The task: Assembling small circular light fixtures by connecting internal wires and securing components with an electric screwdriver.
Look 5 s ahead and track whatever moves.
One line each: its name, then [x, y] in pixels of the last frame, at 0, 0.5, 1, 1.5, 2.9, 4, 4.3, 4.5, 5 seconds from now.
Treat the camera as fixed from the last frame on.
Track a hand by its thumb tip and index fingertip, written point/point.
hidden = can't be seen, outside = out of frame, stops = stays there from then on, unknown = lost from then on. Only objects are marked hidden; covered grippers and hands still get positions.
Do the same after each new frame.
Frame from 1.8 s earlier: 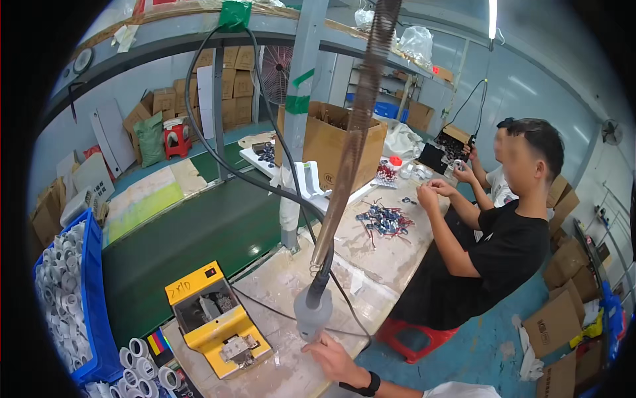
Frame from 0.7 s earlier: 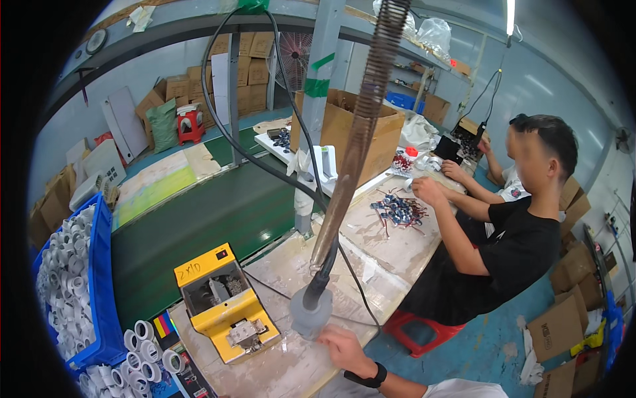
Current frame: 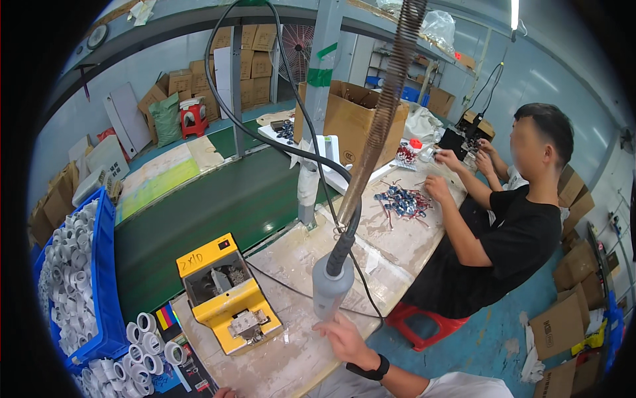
grey electric screwdriver: [331, 287] [314, 301] [307, 303] [327, 292] [309, 299] [317, 295] stops
white round light fixture with circuit board: hidden hidden hidden hidden hidden [370, 227] [370, 329] outside outside
right hand: [330, 332]/[316, 328] [329, 330]/[317, 327] [332, 333]/[321, 333] [332, 328]/[334, 327] [328, 330]/[324, 330] [373, 233]/[372, 218] [381, 327]/[379, 324] outside outside

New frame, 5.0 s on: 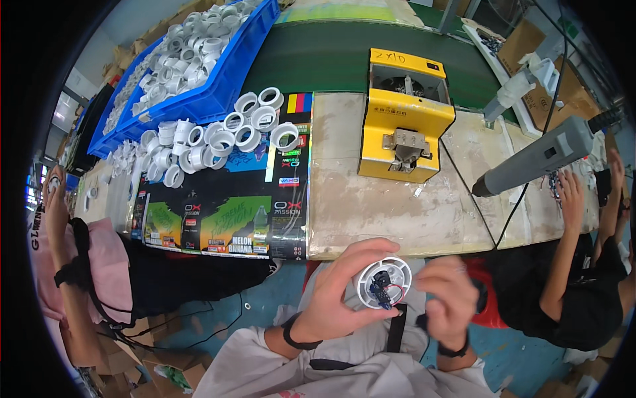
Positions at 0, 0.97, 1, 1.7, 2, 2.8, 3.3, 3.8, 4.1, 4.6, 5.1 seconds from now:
white round light fixture with circuit board: [384, 284] [392, 296] [393, 299] [386, 291] [378, 276] [384, 275] [388, 279] [388, 287] [391, 286] [392, 288] [391, 292]
left hand: [396, 314]/[388, 254] [400, 322]/[401, 277] [399, 320]/[402, 281] [387, 300]/[387, 266] [379, 289]/[382, 271] [380, 289]/[384, 281] [389, 297]/[385, 279] [388, 310]/[393, 257] [398, 311]/[399, 256] [405, 310]/[399, 256] [406, 312]/[396, 275]
right hand: [407, 307]/[406, 298] [409, 333]/[411, 324] [408, 330]/[410, 320] [405, 304]/[412, 275] [385, 323]/[395, 288] [398, 279]/[397, 254] [414, 289]/[416, 264] [395, 316]/[386, 290] [393, 314]/[398, 292] [401, 297]/[401, 282] [398, 311]/[397, 281]

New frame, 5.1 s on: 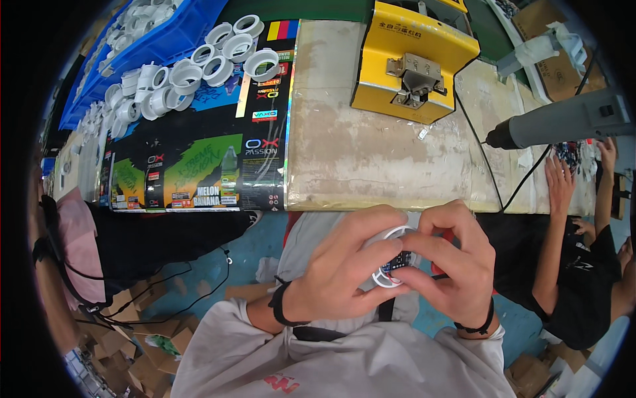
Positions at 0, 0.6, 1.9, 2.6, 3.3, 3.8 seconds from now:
grey electric screwdriver: [564, 119] [564, 119] [541, 101] [533, 186] [527, 180] [517, 189]
white round light fixture with circuit board: [394, 258] [396, 248] [340, 174] [343, 176] stops
left hand: [409, 283]/[403, 238] [394, 274]/[392, 251] [369, 232]/[355, 196] unknown
right hand: [400, 281]/[403, 245] [398, 267]/[402, 238] [608, 144]/[520, 16] [595, 265]/[550, 68] [563, 279]/[530, 77] [554, 281]/[533, 84]

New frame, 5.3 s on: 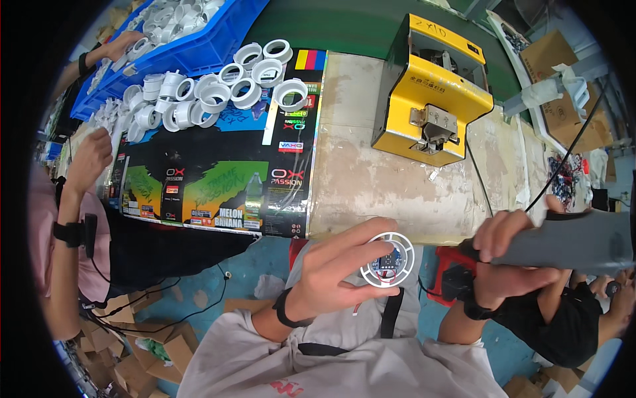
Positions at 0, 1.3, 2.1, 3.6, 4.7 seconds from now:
grey electric screwdriver: [556, 244] [559, 171] stops
white round light fixture with circuit board: [387, 260] [147, 147] stops
white round light fixture with circuit board: hidden hidden hidden [388, 255] [396, 271]
left hand: [394, 286]/[387, 251] [282, 186]/[282, 186] [284, 178]/[288, 175] [406, 286]/[389, 210] [393, 287]/[406, 236]
right hand: [561, 293]/[551, 189] [472, 200]/[481, 189] [542, 256]/[536, 256] [403, 278]/[397, 265] [410, 307]/[404, 287]

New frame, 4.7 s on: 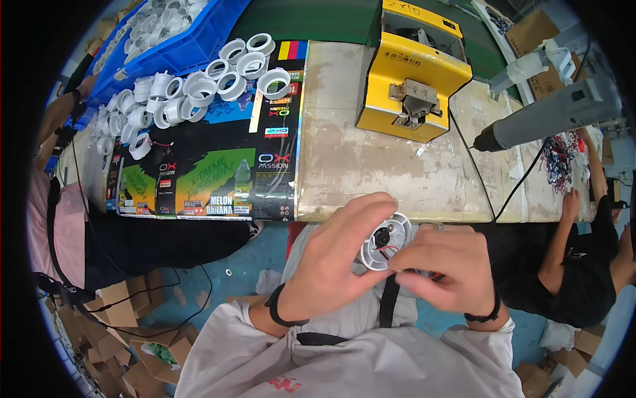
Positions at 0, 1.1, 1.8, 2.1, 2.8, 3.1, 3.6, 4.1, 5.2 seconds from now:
grey electric screwdriver: [549, 116] [549, 116] [549, 116] [549, 116] [539, 114] [500, 68] [506, 96] [489, 164] [543, 132]
white round light fixture with circuit board: [386, 242] [385, 243] [384, 243] [380, 242] [356, 218] [335, 202] [342, 194] [359, 203] [209, 143]
left hand: [385, 261]/[392, 204] [396, 263]/[385, 225] [392, 271]/[382, 235] [390, 266]/[384, 239] [369, 247]/[359, 218] [351, 232]/[336, 203] [355, 223]/[341, 194] [374, 233]/[361, 201] [220, 152]/[201, 137]
right hand: [403, 281]/[393, 257] [392, 263]/[399, 234] [381, 264]/[394, 230] [382, 261]/[392, 231] [547, 120]/[535, 83] [514, 81]/[482, 29] [571, 137]/[502, 39] [570, 215]/[507, 53] [530, 154]/[515, 110]

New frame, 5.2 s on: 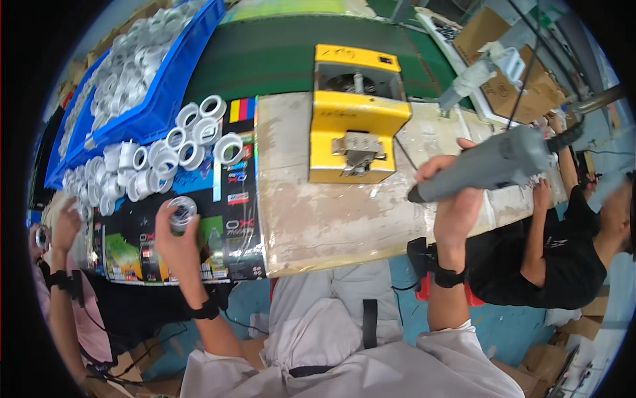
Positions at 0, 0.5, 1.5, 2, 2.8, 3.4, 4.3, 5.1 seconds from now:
grey electric screwdriver: [482, 167] [503, 160] [503, 160] [503, 160] [503, 160] [503, 160] [503, 160] hidden
white round light fixture with circuit board: [181, 213] [145, 211] [145, 211] [145, 211] [145, 211] hidden hidden hidden
yellow screw feeder machine: [358, 114] [358, 114] [358, 114] [358, 114] [358, 114] [337, 123] [333, 124] [366, 125]
left hand: [192, 220]/[173, 207] [260, 237]/[246, 211] [266, 231]/[260, 220] [279, 232]/[271, 220] [300, 151]/[304, 86] [317, 83]/[316, 67] [314, 94]/[314, 73] [340, 102]/[335, 67]
right hand: [472, 190]/[458, 139] [423, 215]/[423, 208] [397, 218]/[394, 219] [403, 227]/[399, 224] [577, 188]/[576, 183] [427, 85]/[419, 58] [347, 71]/[339, 69] [358, 104]/[344, 96]

